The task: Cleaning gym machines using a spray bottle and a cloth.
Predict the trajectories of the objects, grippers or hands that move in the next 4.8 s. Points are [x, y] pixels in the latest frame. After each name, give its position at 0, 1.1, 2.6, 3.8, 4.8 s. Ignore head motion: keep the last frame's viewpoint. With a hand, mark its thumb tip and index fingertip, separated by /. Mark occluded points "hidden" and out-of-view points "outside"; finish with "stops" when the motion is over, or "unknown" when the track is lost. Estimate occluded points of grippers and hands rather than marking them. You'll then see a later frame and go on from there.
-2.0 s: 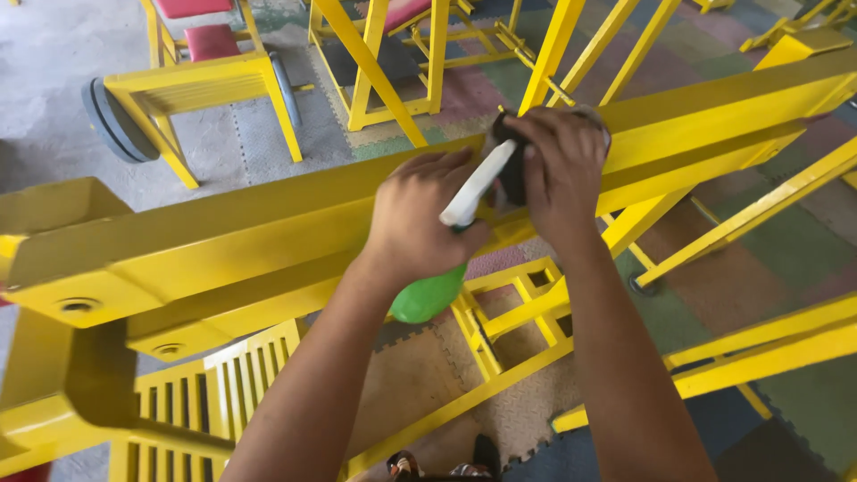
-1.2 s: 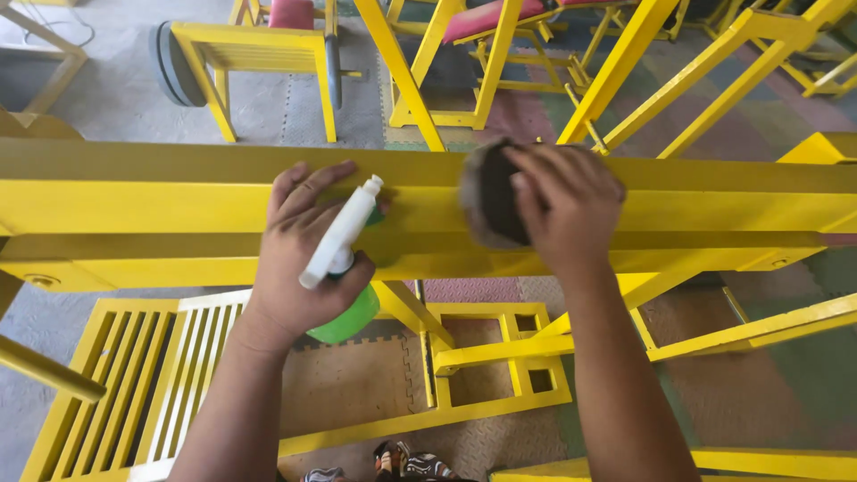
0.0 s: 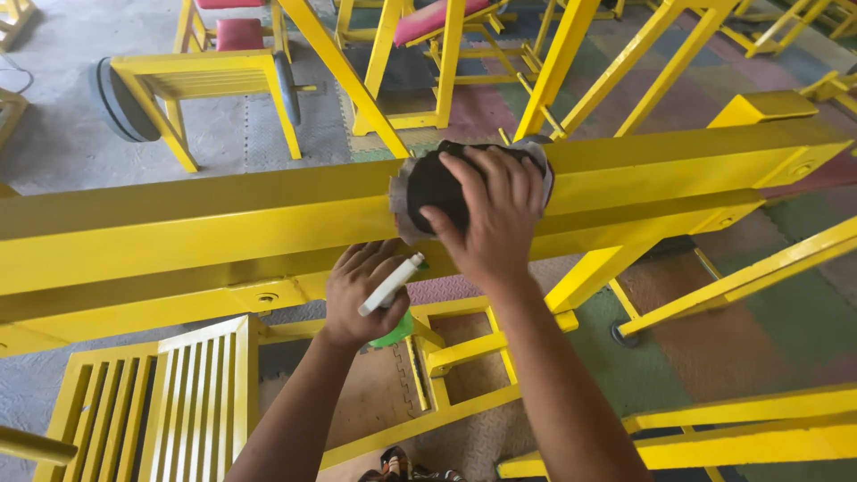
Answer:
green spray bottle with white trigger: [390, 305] [385, 314] [539, 246] [529, 250] [530, 240]
black, grey and red cleaning cloth: [462, 190] [585, 184] [623, 175] [666, 179] [725, 161]
left hand: [402, 291]/[408, 256] [397, 301]/[413, 273] [553, 223]/[567, 197] [554, 233]/[549, 223] [546, 216]/[564, 185]
right hand: [424, 206]/[448, 156] [583, 164]/[586, 149] [612, 177]/[606, 146] [623, 146]/[628, 139] [700, 146]/[684, 132]

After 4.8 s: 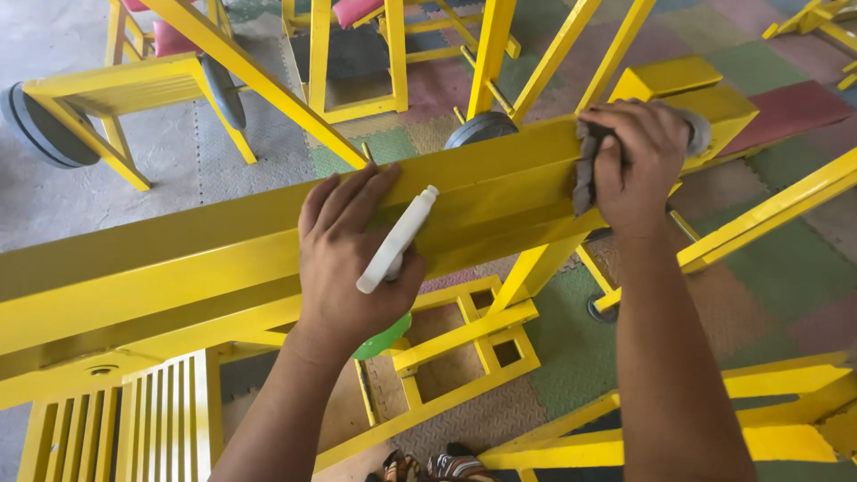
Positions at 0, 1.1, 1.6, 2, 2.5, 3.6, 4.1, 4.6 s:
green spray bottle with white trigger: [388, 288] [496, 252] [498, 257] [499, 254] [494, 260] [492, 265] [492, 271] [427, 338]
black, grey and red cleaning cloth: [629, 154] [694, 128] [644, 119] [659, 87] [735, 135] [619, 210] [639, 203] [553, 216]
left hand: [407, 256]/[424, 214] [507, 219]/[528, 181] [504, 225]/[521, 189] [509, 225]/[525, 192] [510, 228]/[522, 202] [516, 249]/[509, 238] [522, 262]/[509, 250] [439, 323]/[430, 263]
right hand: [599, 139]/[582, 122] [649, 99]/[636, 67] [592, 97]/[573, 84] [668, 49]/[689, 78] [748, 132]/[783, 108] [585, 226]/[585, 194] [629, 214]/[616, 186] [544, 215]/[548, 190]

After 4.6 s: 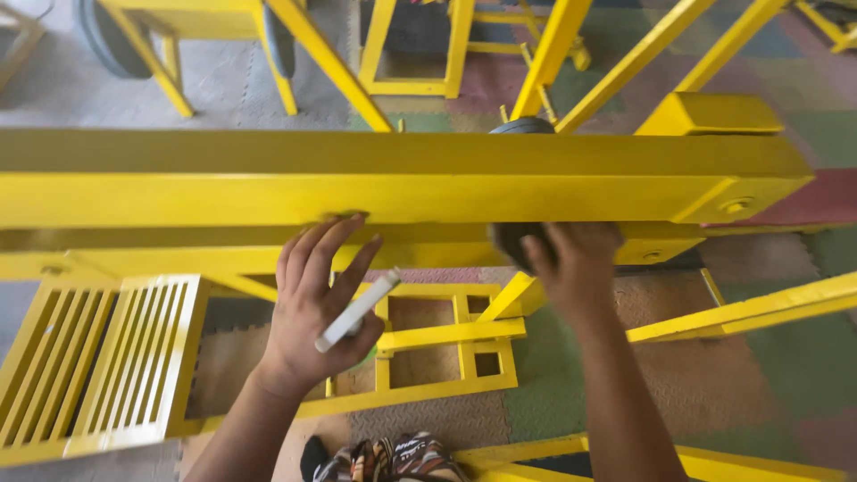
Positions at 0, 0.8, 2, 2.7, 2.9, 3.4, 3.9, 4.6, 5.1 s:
green spray bottle with white trigger: [354, 321] [167, 297] [85, 296] [98, 302] [102, 300] outside outside outside [62, 318]
black, grey and red cleaning cloth: [538, 244] [330, 225] [344, 239] [264, 240] [280, 239] [135, 224] outside [38, 217] [279, 232]
left hand: [372, 311]/[381, 251] [187, 279]/[202, 240] [112, 276]/[130, 236] [125, 279]/[139, 238] [129, 280]/[147, 235] outside/[13, 236] outside outside [86, 313]/[110, 295]
right hand: [529, 240]/[542, 216] [312, 231]/[316, 194] [335, 234]/[336, 204] [261, 255]/[243, 215] [276, 252]/[260, 210] [139, 235]/[106, 191] outside [56, 232]/[5, 187] [273, 228]/[282, 204]

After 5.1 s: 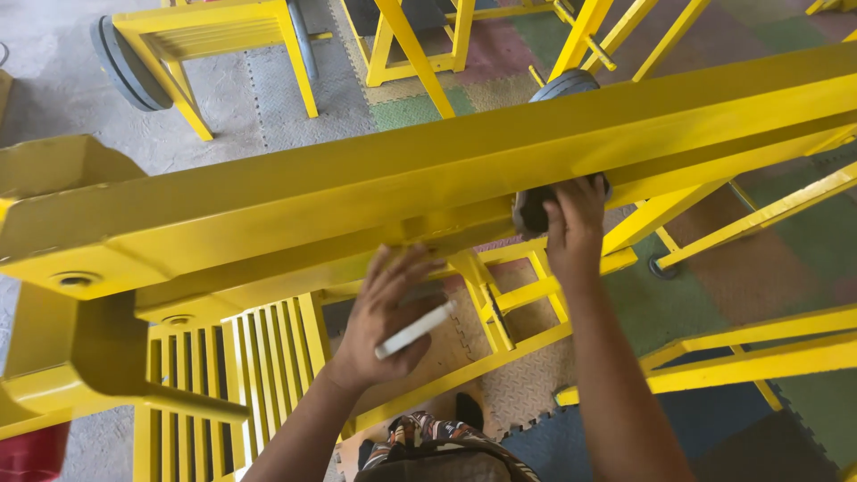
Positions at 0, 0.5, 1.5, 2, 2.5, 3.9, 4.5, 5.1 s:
green spray bottle with white trigger: [408, 335] [439, 321] [427, 330] [425, 332] [418, 335] [462, 322] [463, 353] [492, 366]
black, grey and red cleaning cloth: [552, 204] [485, 275] [424, 279] [446, 288] [440, 269] [468, 289] [503, 289] [536, 327]
left hand: [422, 325]/[448, 300] [444, 316]/[459, 284] [428, 316]/[432, 288] [426, 324]/[433, 296] [424, 323]/[434, 296] [463, 316]/[471, 287] [475, 337]/[485, 316] [510, 359]/[518, 340]
right hand: [544, 202]/[546, 177] [503, 261]/[489, 252] [439, 267]/[426, 263] [446, 254]/[444, 258] [452, 244]/[439, 237] [474, 262]/[467, 267] [534, 301]/[516, 293] [564, 334]/[544, 314]

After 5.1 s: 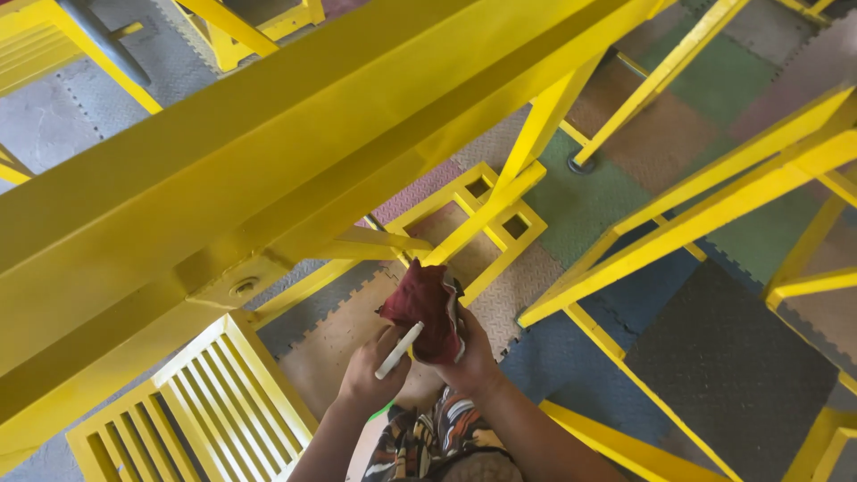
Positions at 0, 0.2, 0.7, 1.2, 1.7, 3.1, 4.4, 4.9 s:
green spray bottle with white trigger: [388, 372] [389, 374] [431, 374] [492, 272] [498, 228] [454, 227] stops
black, grey and red cleaning cloth: [426, 311] [422, 311] [457, 306] [546, 228] hidden [561, 61] [522, 188] [469, 257]
left hand: [405, 357]/[409, 332] [406, 356]/[412, 336] [452, 341]/[456, 326] [501, 263]/[507, 237] [504, 218]/[508, 192] [463, 217]/[464, 198] [471, 223]/[477, 206] [473, 226]/[480, 210]
right hand: [456, 306]/[430, 293] [454, 312]/[431, 298] [471, 314]/[464, 297] [562, 226]/[547, 221] [547, 103]/[568, 86] [531, 89]/[549, 60] [510, 205]/[521, 183] [473, 261]/[470, 243]

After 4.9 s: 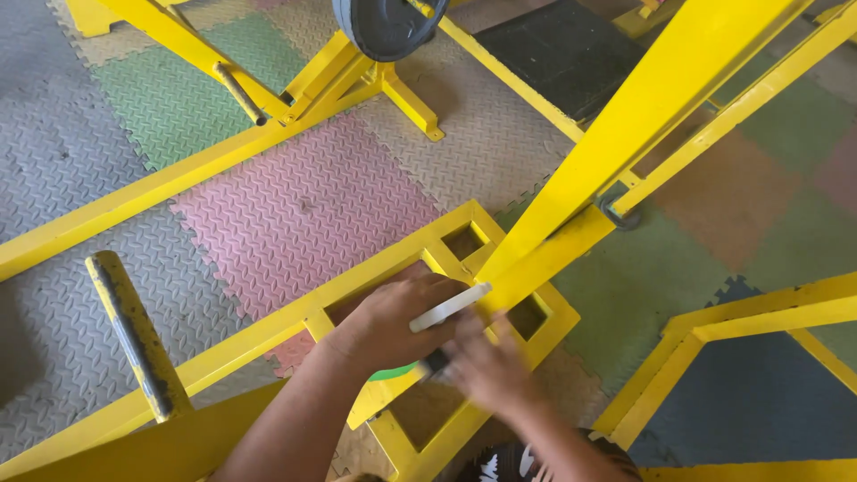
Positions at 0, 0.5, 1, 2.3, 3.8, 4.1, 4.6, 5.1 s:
green spray bottle with white trigger: [418, 335] [403, 325] [414, 331] [440, 331] [416, 281] [416, 273] [415, 295] [417, 321]
black, grey and red cleaning cloth: [442, 359] [432, 354] [524, 274] hidden [463, 304] [406, 317] [305, 339] [413, 348]
left hand: [449, 327]/[467, 292] [441, 335]/[461, 301] [448, 330]/[462, 295] [471, 343]/[465, 285] [431, 291]/[441, 242] [432, 282]/[437, 230] [433, 302]/[452, 250] [438, 318]/[459, 268]
right hand: [450, 367]/[447, 333] [430, 368]/[437, 335] [519, 300]/[528, 263] [468, 313]/[449, 297] [459, 331]/[454, 307] [356, 378]/[344, 375] [340, 403]/[330, 394] [424, 345]/[423, 344]

